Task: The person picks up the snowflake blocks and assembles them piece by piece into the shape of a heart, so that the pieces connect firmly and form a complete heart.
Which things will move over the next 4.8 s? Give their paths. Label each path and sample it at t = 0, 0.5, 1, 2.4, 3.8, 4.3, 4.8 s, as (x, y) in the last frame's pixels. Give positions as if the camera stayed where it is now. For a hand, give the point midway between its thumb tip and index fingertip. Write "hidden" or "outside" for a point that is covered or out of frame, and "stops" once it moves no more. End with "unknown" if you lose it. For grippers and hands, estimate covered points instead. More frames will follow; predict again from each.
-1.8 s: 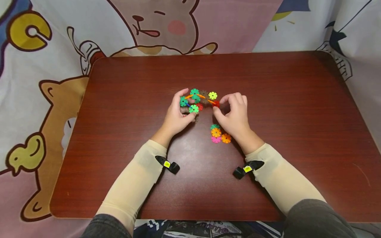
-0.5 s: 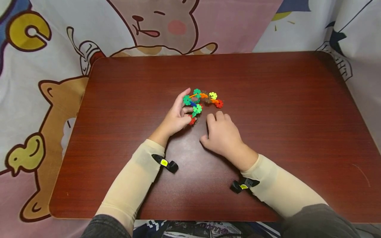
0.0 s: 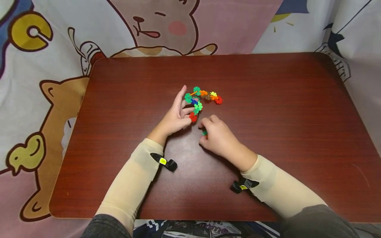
multicolored snowflake block chain: (199, 99) (198, 97) (197, 96) (202, 100) (207, 102) stops
green snowflake block: (205, 133) (195, 135) (198, 141) (203, 120) (200, 120) (201, 120) (201, 116)
orange snowflake block: hidden (202, 137) (205, 144) (207, 147) (207, 146) (204, 143) (208, 131)
left hand: (193, 103) (195, 103) (196, 102) (198, 104) (197, 104) (200, 107) (202, 112)
right hand: (206, 133) (197, 135) (199, 143) (208, 122) (209, 148) (207, 145) (209, 133)

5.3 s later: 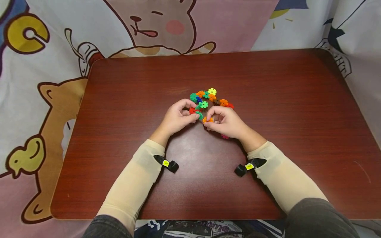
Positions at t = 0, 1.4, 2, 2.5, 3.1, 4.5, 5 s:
pink snowflake block: (225, 137) (225, 137) (225, 137) (225, 137) (225, 137) (219, 131) (212, 125)
right hand: (211, 123) (209, 122) (208, 124) (208, 125) (211, 124) (224, 132) (217, 128)

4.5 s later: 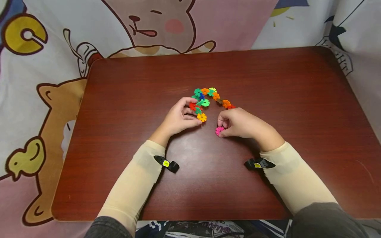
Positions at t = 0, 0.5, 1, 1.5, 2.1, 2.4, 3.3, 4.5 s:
pink snowflake block: (220, 131) (213, 125) (211, 120) stops
right hand: (225, 132) (218, 128) (217, 124) (216, 124) (215, 125) (214, 126) stops

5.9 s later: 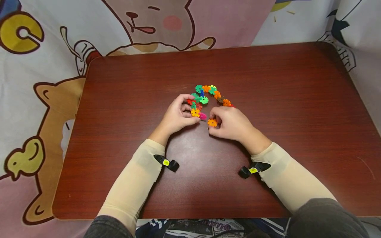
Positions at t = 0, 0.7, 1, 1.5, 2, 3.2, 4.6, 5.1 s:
right hand: (216, 124) (219, 122) (216, 120) (215, 122) (216, 116) (214, 117) (212, 123) (212, 125)

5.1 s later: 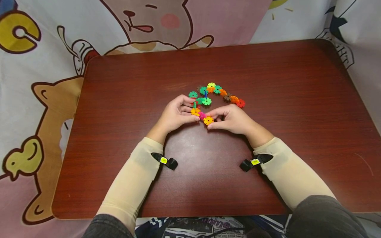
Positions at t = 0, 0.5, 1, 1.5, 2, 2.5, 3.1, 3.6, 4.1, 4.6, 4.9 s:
green snowflake block: (195, 105) (195, 107) (195, 108) (196, 106) (194, 100) stops
orange snowflake block: (195, 112) (195, 113) (196, 115) (196, 112) (193, 106) stops
pink snowflake block: (202, 116) (202, 117) (203, 119) (203, 116) (200, 110) (196, 107) (197, 106) (198, 110) stops
orange snowflake block: (208, 120) (208, 121) (208, 122) (208, 121) (205, 115) (202, 111) (202, 111) (203, 116) stops
brown snowflake block: hidden hidden hidden hidden hidden (196, 119) (205, 120) (211, 118) stops
left hand: (201, 111) (200, 112) (201, 114) (202, 111) (199, 104) stops
right hand: (211, 123) (210, 124) (210, 125) (210, 124) (213, 116) (203, 128) (209, 122) (210, 120) (213, 118) stops

